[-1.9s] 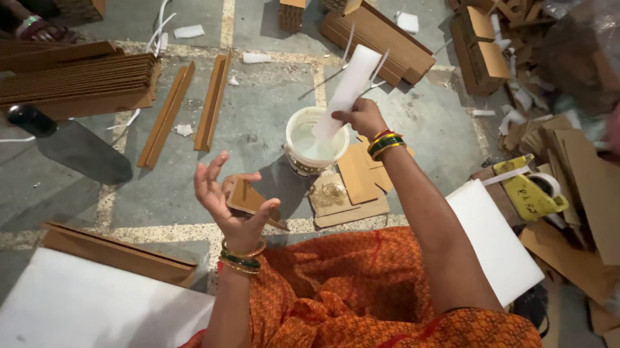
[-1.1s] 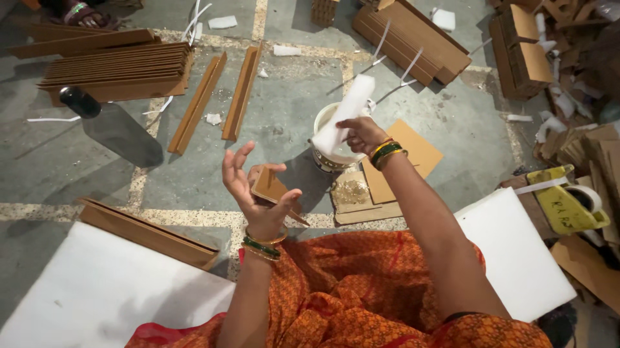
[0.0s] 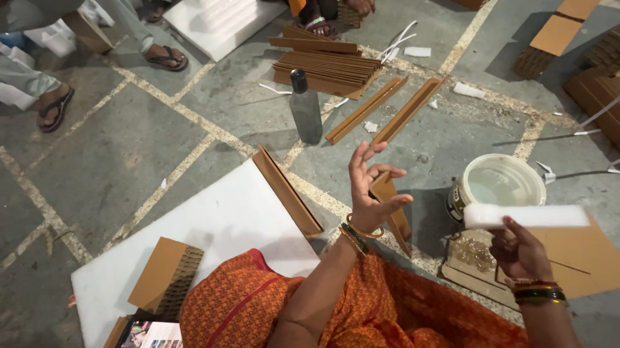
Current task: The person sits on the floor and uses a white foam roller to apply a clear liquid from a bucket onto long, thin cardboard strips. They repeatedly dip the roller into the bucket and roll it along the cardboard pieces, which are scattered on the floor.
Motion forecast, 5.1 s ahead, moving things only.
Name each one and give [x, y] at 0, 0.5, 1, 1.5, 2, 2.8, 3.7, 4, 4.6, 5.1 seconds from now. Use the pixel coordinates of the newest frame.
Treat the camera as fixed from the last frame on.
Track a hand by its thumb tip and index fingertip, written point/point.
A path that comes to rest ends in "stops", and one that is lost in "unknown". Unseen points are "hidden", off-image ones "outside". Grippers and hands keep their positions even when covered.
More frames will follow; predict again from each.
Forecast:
white foam strip applicator: [526, 217] [498, 250] [451, 267] [443, 283] [438, 287] [425, 268] [432, 259] [451, 245] [430, 260] [428, 259]
left hand: [410, 201]/[364, 144] [364, 177]/[364, 143] [367, 182]/[382, 148] [363, 168]/[384, 156] [379, 175]/[387, 156] [366, 164]/[375, 148] [388, 185]/[367, 142] [389, 186]/[375, 140] [377, 188]/[370, 141] [365, 188]/[374, 142]
right hand: [510, 218]/[501, 219] [450, 229]/[463, 214] [432, 263]/[434, 237] [412, 250]/[422, 233] [412, 254]/[424, 237] [407, 247]/[410, 227] [412, 244]/[410, 230] [416, 241]/[418, 225] [423, 244]/[409, 230] [418, 246]/[405, 230]

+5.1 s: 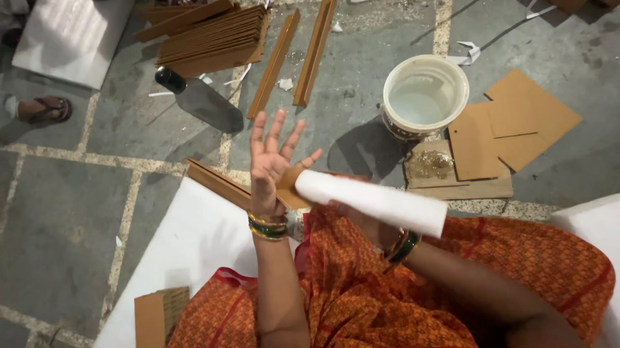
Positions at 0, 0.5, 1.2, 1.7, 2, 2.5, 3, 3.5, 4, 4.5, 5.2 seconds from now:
white foam strip applicator: [371, 201] [362, 230] [380, 220] [386, 185] [391, 194] [397, 212] [398, 218] [394, 202] [385, 187] [380, 173] [427, 85]
long brown cardboard angle strip: [295, 188] [310, 188] [302, 196] [303, 194] [311, 185] [316, 192] [315, 191] [309, 192] [310, 194] [311, 182] [293, 176]
left hand: [256, 175]/[260, 111] [259, 177]/[282, 113] [275, 156]/[270, 123] [274, 150]/[288, 124] [273, 148]/[286, 129] [277, 152]/[283, 135] [271, 154]/[271, 138] [269, 153]/[267, 137] [256, 203]/[259, 131] [286, 215]/[250, 140] [288, 179]/[226, 153]
right hand: [355, 194]/[341, 181] [345, 206]/[340, 188] [336, 222]/[332, 206] [344, 208]/[346, 189] [351, 208]/[344, 183] [361, 203]/[337, 189] [360, 219]/[347, 198] [369, 201]/[346, 187] [359, 196]/[349, 178] [353, 187]/[352, 171] [401, 114]/[411, 99]

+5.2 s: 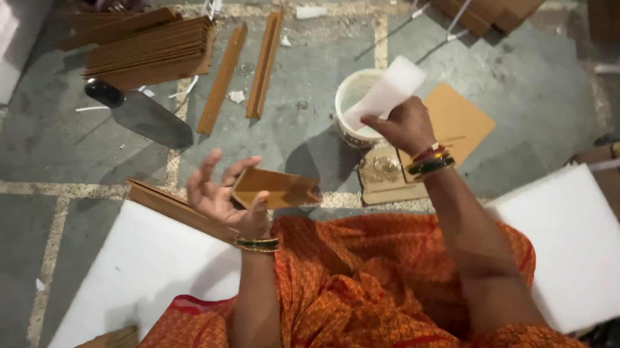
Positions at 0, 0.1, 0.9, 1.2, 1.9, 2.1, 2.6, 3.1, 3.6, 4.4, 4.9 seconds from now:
white foam strip applicator: [385, 94] [374, 87] [380, 73] [368, 78] [339, 176] [332, 167] [335, 168] [338, 147] [330, 163] [328, 161] [342, 145]
long brown cardboard angle strip: [273, 189] [273, 189] [261, 194] [257, 201] [258, 184] [265, 188] [288, 191] [289, 192] [287, 191] [274, 180] [258, 170]
left hand: [268, 193]/[196, 170] [270, 195]/[199, 167] [274, 193]/[194, 171] [264, 201]/[180, 181] [267, 197]/[191, 159] [270, 211]/[194, 154] [266, 204]/[198, 155] [296, 216]/[219, 156] [275, 207]/[199, 165] [272, 190]/[220, 154] [289, 185]/[245, 139]
right hand: [364, 122]/[371, 107] [366, 117]/[378, 106] [365, 98]/[371, 99] [354, 100]/[356, 100] [304, 192]/[303, 170] [304, 195]/[305, 177] [318, 189]/[319, 177] [313, 185]/[310, 174] [313, 190]/[313, 180] [317, 183]/[322, 175] [326, 171]/[326, 159]

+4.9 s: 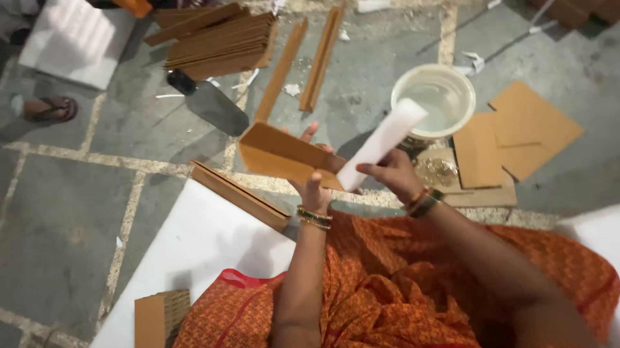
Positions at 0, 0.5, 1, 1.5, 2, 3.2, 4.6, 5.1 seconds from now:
white foam strip applicator: [382, 144] [399, 141] [385, 142] [391, 142] [416, 124] [367, 248] [385, 150] [387, 159]
long brown cardboard angle strip: [294, 159] [292, 176] [271, 196] [247, 217] [217, 210] [228, 227] [261, 213] [267, 201]
left hand: [320, 177]/[286, 130] [332, 200]/[296, 130] [311, 208]/[275, 143] [279, 238]/[243, 158] [219, 227]/[189, 163] [216, 265]/[207, 188] [286, 234]/[263, 158] [289, 224]/[267, 151]
right hand: [362, 169]/[364, 158] [376, 171]/[377, 158] [358, 177]/[360, 164] [358, 174]/[365, 160] [382, 146]/[390, 136] [351, 223]/[346, 203] [363, 182]/[361, 177] [364, 192]/[368, 171]

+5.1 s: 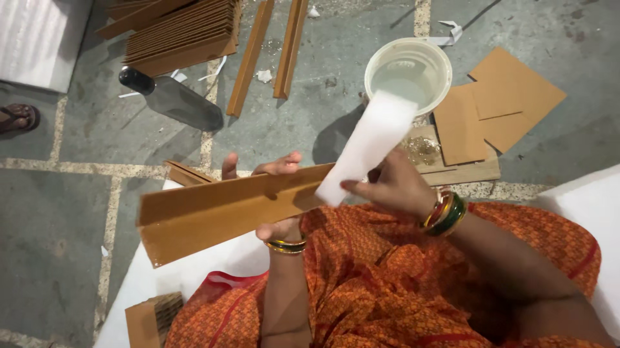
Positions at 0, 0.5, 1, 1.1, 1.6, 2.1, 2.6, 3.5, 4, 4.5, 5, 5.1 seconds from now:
white foam strip applicator: [366, 148] [374, 230] [355, 226] [355, 221] [367, 196] [398, 44] [425, 24] [413, 48] [422, 119] [358, 201] [369, 175] [384, 153]
long brown cardboard angle strip: [237, 211] [240, 176] [224, 183] [214, 187] [196, 202] [182, 212] [187, 215] [288, 167] [231, 176] [219, 184] [202, 196] [196, 195]
left hand: [264, 235]/[234, 154] [248, 197]/[235, 140] [231, 201]/[215, 146] [209, 207]/[200, 152] [142, 233]/[134, 181] [151, 238]/[135, 193] [157, 240]/[149, 193] [216, 186]/[234, 143] [209, 195]/[188, 144] [213, 203]/[190, 148] [159, 223]/[141, 178] [156, 227]/[135, 182]
right hand: [345, 185]/[347, 163] [339, 202]/[333, 185] [347, 201]/[329, 185] [349, 198]/[331, 183] [364, 175]/[346, 164] [392, 79]/[404, 58] [406, 66]/[420, 61] [407, 70]/[405, 70] [367, 140]/[376, 116] [340, 173]/[328, 161] [367, 149]/[349, 137] [370, 137]/[360, 118]

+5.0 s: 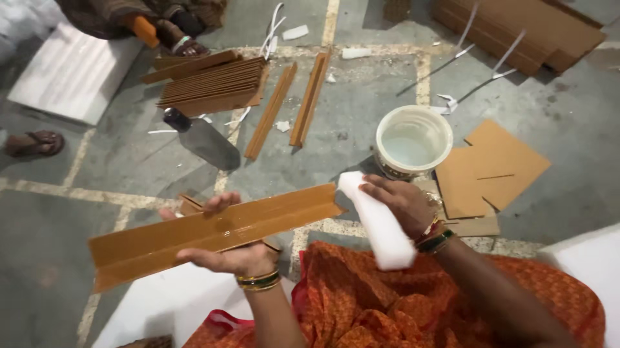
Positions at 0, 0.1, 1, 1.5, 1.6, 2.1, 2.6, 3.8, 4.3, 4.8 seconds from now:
white foam strip applicator: [378, 220] [392, 200] [380, 228] [429, 196] [436, 214] [337, 254] [333, 249] [420, 223] [476, 181] [442, 200]
long brown cardboard angle strip: [218, 230] [212, 229] [214, 225] [237, 212] [257, 204] [255, 197] [255, 211] [263, 213] [269, 206] [273, 211]
left hand: [176, 255]/[162, 209] [172, 259]/[155, 213] [175, 252]/[159, 201] [227, 233]/[197, 188] [258, 226]/[226, 175] [292, 212]/[270, 166] [265, 242]/[261, 168] [205, 245]/[221, 196] [190, 233]/[216, 198] [189, 236]/[213, 199]
right hand: [376, 195]/[360, 183] [379, 184]/[371, 166] [370, 206]/[354, 197] [396, 182]/[390, 162] [395, 205]/[390, 182] [304, 232]/[287, 211] [316, 231]/[291, 214] [398, 203]/[394, 184] [438, 175]/[442, 156] [420, 183]/[427, 164]

